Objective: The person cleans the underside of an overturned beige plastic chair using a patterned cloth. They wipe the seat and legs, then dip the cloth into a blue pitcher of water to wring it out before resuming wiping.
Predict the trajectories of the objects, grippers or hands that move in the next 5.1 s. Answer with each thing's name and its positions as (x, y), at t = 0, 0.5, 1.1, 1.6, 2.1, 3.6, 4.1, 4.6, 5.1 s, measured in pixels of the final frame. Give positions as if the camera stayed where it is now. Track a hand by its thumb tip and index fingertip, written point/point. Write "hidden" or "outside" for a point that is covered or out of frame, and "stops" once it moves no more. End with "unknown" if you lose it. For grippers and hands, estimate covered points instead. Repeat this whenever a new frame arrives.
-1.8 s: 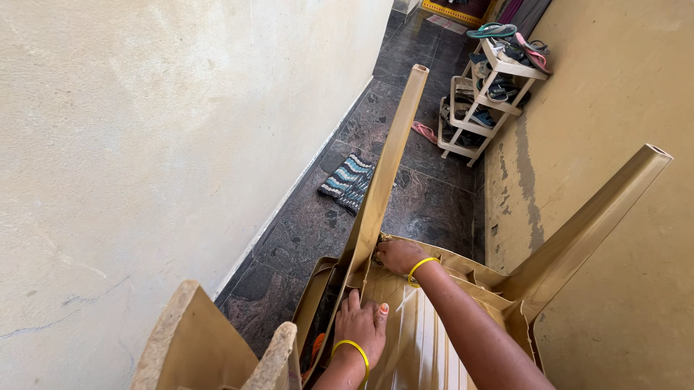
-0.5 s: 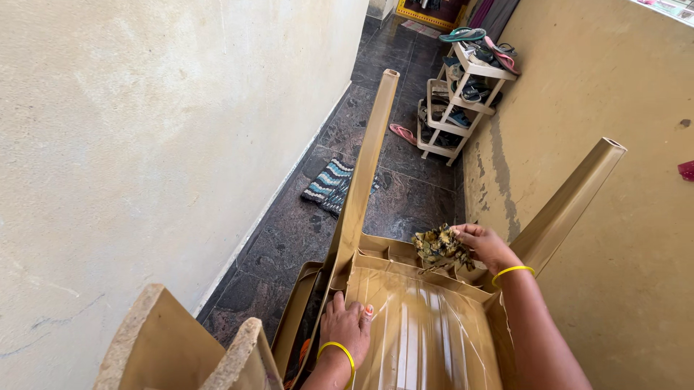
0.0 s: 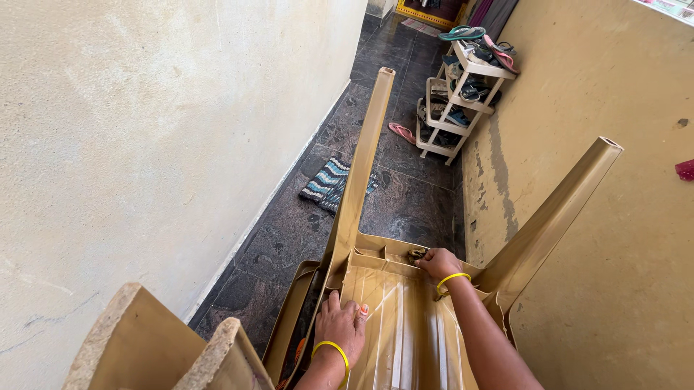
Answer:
yellow and black patterned cloth: (418, 257) (463, 266) (461, 254) (391, 250) (400, 249) (452, 298) (471, 354) outside (413, 379)
left hand: (366, 307)/(356, 313) (366, 310)/(357, 316) (366, 311)/(357, 314) (366, 311)/(356, 314) (367, 312)/(357, 317) (354, 301)/(344, 283) (357, 304)/(346, 285) (358, 305)/(346, 286) (351, 298)/(344, 281)
right hand: (417, 264)/(427, 267) (468, 260)/(469, 260) (473, 255)/(475, 257) (410, 257)/(398, 249) (415, 262)/(408, 260) (437, 312)/(449, 293) outside/(484, 370) outside (437, 378)/(425, 370)

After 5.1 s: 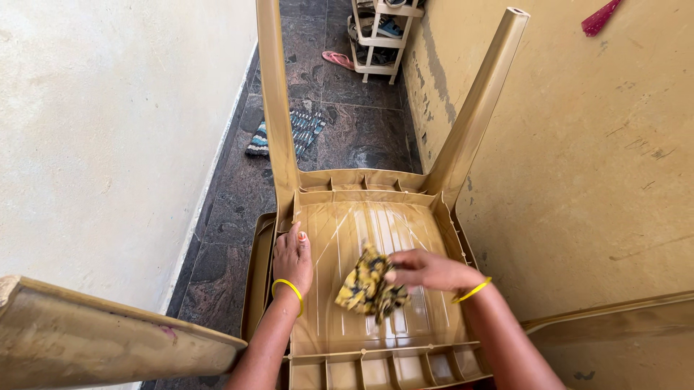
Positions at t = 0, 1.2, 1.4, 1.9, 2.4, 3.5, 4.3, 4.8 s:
yellow and black patterned cloth: (371, 285) (268, 226) (267, 218) (281, 226) (275, 224) (263, 300) (271, 294) (313, 283)
left hand: (303, 235)/(296, 222) (248, 234)/(256, 221) (253, 234)/(257, 222) (291, 235)/(280, 226) (291, 243)/(281, 233) (256, 283)/(258, 292) (272, 292)/(258, 305) (289, 286)/(303, 253)
right hand: (390, 277)/(382, 275) (282, 229)/(286, 223) (281, 239)/(290, 235) (340, 267)/(330, 254) (370, 293)/(363, 265) (410, 351)/(384, 313) (415, 328)/(396, 314) (413, 322)/(395, 310)

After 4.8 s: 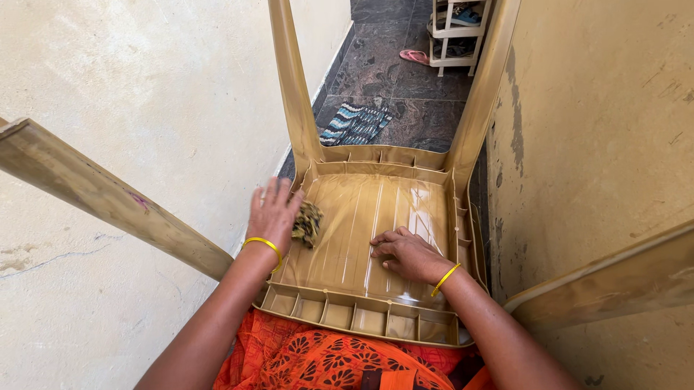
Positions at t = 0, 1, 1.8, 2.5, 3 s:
yellow and black patterned cloth: (305, 223) (390, 286) (373, 257) (430, 199) (377, 179)
left hand: (285, 222)/(298, 198) (382, 287)/(382, 283) (357, 278)/(376, 257) (433, 221)/(441, 203) (375, 191)/(380, 178)
right hand: (388, 268)/(375, 256) (427, 206)/(421, 201) (439, 195)/(433, 187) (458, 183)/(461, 170) (448, 188)/(449, 177)

